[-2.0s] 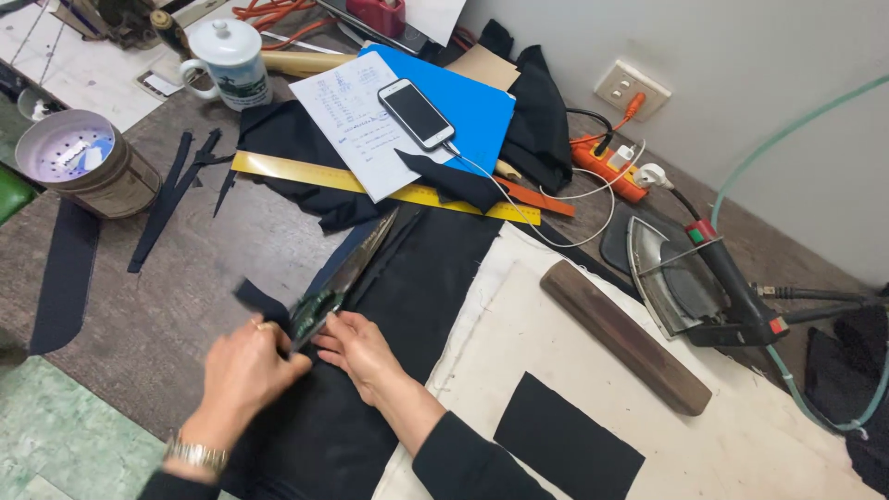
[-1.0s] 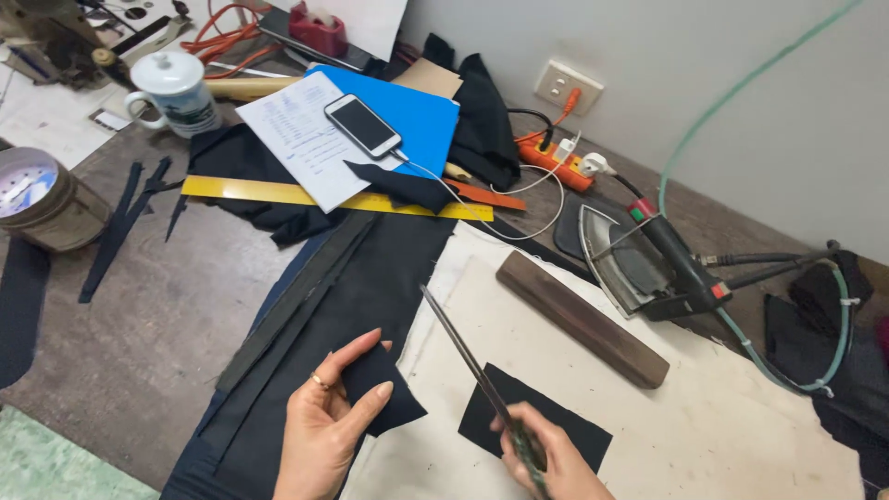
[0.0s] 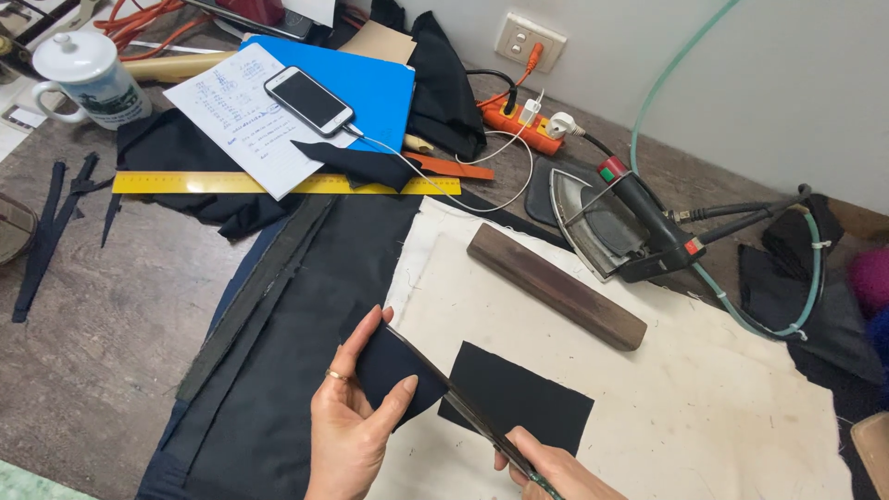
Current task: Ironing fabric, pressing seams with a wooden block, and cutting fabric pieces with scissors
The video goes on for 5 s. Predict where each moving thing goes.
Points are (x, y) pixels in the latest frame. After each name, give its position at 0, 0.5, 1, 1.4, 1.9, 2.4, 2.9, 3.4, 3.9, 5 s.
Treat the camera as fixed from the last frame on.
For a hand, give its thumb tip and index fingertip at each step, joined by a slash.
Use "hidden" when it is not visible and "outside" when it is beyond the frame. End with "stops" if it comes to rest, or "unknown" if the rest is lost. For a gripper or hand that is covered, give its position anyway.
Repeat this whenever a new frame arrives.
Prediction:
large tailor's scissors with green handle: (479, 419) (478, 420) (478, 418) (477, 418) (475, 416) (471, 413) (420, 399) (300, 376) (147, 368) (123, 363)
small curved dark navy fabric piece: (396, 374) (394, 374) (394, 371) (394, 372) (392, 368) (390, 366) (321, 362) (129, 356) (6, 357) (18, 350)
left hand: (413, 378)/(375, 312) (412, 378)/(374, 313) (413, 379)/(369, 312) (413, 380)/(367, 312) (410, 374)/(366, 309) (406, 371)/(363, 307) (340, 368)/(293, 302) (153, 361)/(93, 304) outside (42, 362)/outside
right hand: (520, 492)/(501, 472) (523, 490)/(507, 474) (536, 482)/(511, 474) (521, 480)/(512, 477) (528, 474)/(512, 475) (503, 461)/(504, 476) (442, 454)/(464, 462) (322, 422)/(351, 423) (144, 395)/(187, 417) (109, 394)/(171, 405)

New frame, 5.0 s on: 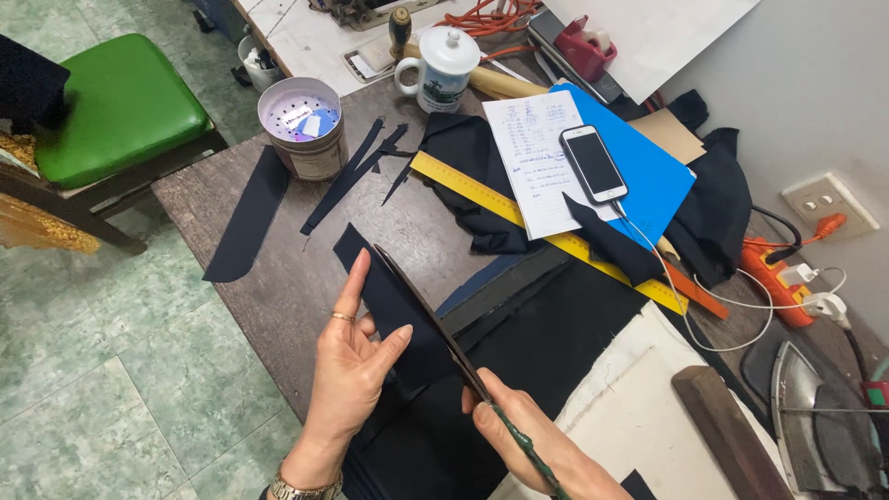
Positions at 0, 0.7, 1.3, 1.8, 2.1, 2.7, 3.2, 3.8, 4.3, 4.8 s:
large tailor's scissors with green handle: (464, 367) (468, 369) (469, 370) (468, 373) (466, 376) (481, 391) (487, 392) (487, 391) (491, 388) (492, 344)
small curved dark navy fabric piece: (394, 308) (394, 296) (406, 306) (406, 309) (406, 310) (370, 328) (381, 340) (382, 340) (388, 337) (428, 390)
left hand: (409, 330)/(362, 257) (404, 315)/(375, 258) (427, 332)/(386, 268) (427, 336)/(385, 270) (425, 336)/(384, 271) (376, 327)/(359, 299) (390, 335)/(368, 315) (392, 334)/(371, 315) (396, 331)/(375, 312) (447, 392)/(433, 360)
right hand: (475, 405)/(468, 417) (479, 399)/(469, 416) (478, 405)/(468, 416) (473, 401)/(470, 423) (469, 398)/(469, 427) (514, 426)/(482, 434) (527, 444)/(505, 440) (516, 438)/(507, 442) (517, 429)/(512, 441) (455, 381)/(469, 378)

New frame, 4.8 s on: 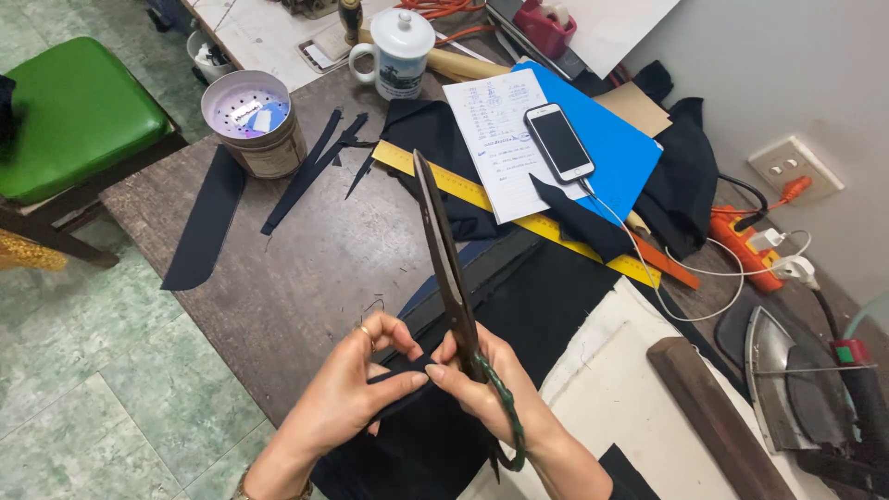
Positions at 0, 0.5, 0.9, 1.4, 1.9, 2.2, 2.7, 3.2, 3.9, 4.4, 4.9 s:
large tailor's scissors with green handle: (464, 326) (511, 330) (479, 334) (469, 371) (463, 401) (447, 425) (423, 394) (385, 336) (384, 315) (383, 307) (401, 313)
small curved dark navy fabric piece: (403, 378) (393, 368) (419, 348) (376, 337) (369, 353) (341, 364) (306, 326) (294, 253) (305, 230) (310, 221) (298, 191)
left hand: (423, 378)/(407, 348) (344, 352)/(338, 334) (423, 365)/(416, 333) (381, 343)/(366, 291) (380, 370)/(353, 295) (357, 379)/(331, 309) (323, 343)/(292, 268) (308, 268)/(273, 197) (315, 245)/(286, 178) (320, 235)/(289, 172) (314, 229)/(281, 158)
right hand: (428, 367)/(443, 363) (473, 361)/(491, 357) (445, 369)/(463, 367) (459, 396)/(481, 413) (473, 444)/(462, 447) (475, 473)/(448, 439) (443, 388)/(421, 426) (388, 383)/(389, 391) (377, 350)/(388, 375) (387, 342)/(391, 371) (411, 331)/(388, 346)

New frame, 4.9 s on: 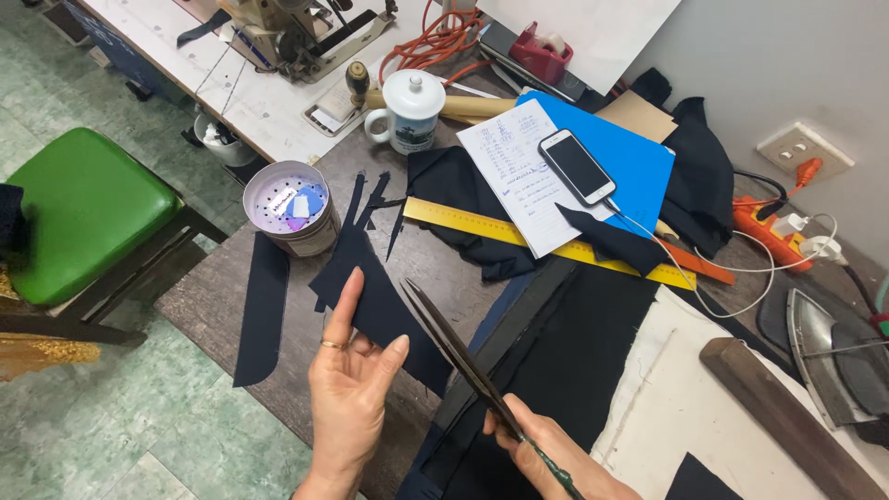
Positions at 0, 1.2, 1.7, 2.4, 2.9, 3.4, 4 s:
large tailor's scissors with green handle: (486, 392) (471, 379) (471, 378) (468, 378) (467, 380) (465, 384) (458, 395)
small curved dark navy fabric piece: (381, 306) (398, 315) (400, 314) (405, 315) (407, 320) stops
left hand: (405, 341)/(356, 275) (442, 366)/(379, 293) (444, 364)/(380, 293) (409, 339)/(384, 292) (415, 346)/(388, 298) (423, 346)/(390, 298) (428, 344)/(392, 299)
right hand: (507, 414)/(476, 421) (493, 427)/(468, 423) (486, 415)/(470, 427) (490, 415)/(462, 431) (483, 411)/(463, 432) (479, 412)/(458, 435) (472, 415)/(444, 443)

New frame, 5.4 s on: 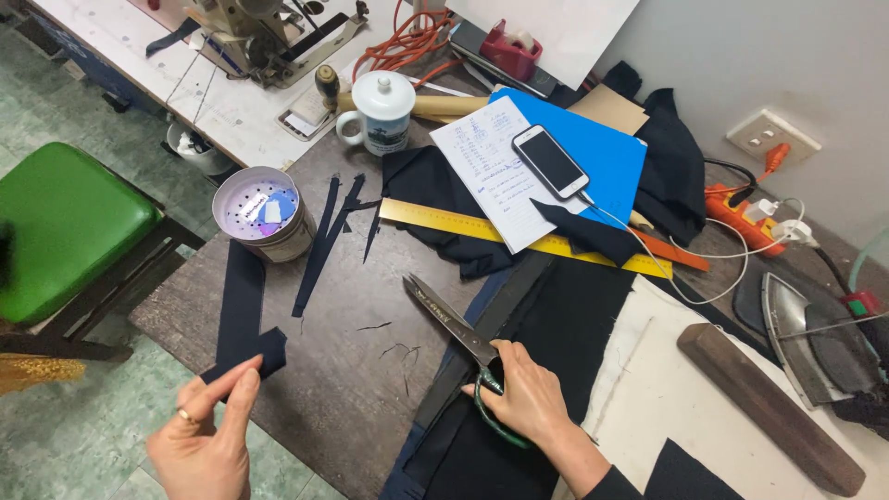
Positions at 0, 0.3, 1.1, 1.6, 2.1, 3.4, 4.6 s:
small curved dark navy fabric piece: (254, 357) (299, 412) outside outside outside outside outside
left hand: (248, 372)/(249, 361) (281, 405)/(275, 384) outside outside outside outside (701, 499)/outside
right hand: (464, 387)/(493, 347) (484, 396)/(501, 346) outside outside outside outside outside

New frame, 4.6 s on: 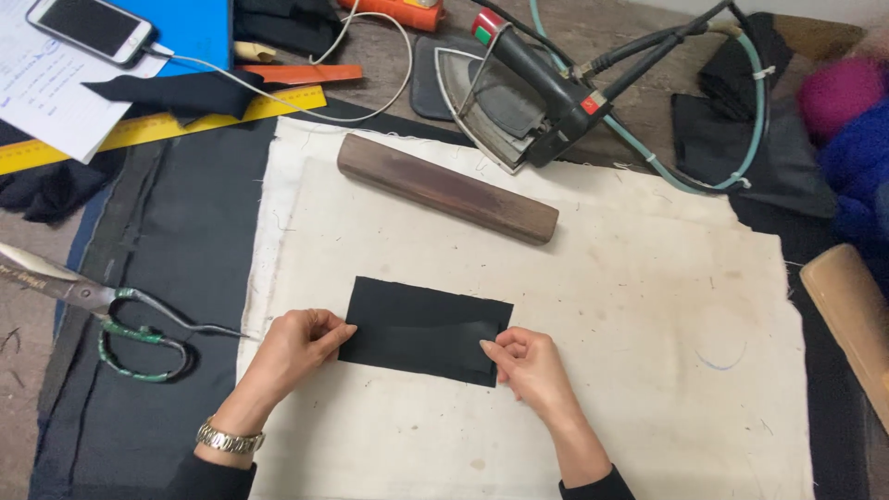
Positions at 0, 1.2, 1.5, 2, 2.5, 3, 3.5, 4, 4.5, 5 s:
left hand: (352, 329)/(341, 351) (358, 343)/(338, 354) (360, 342)/(339, 353) (360, 341)/(336, 355) (295, 360)/(300, 351) (365, 384)/(386, 359) (382, 378)/(395, 355) (383, 369)/(402, 353) (380, 355)/(396, 351) (397, 352)/(392, 353)
right hand: (482, 342)/(493, 357) (484, 346)/(497, 360) (484, 347)/(498, 361) (485, 346)/(500, 360) (483, 349)/(498, 363) (483, 348)/(497, 363) (486, 344)/(503, 335) (475, 378)/(474, 371) (472, 369)/(477, 370) (475, 369)/(479, 373)

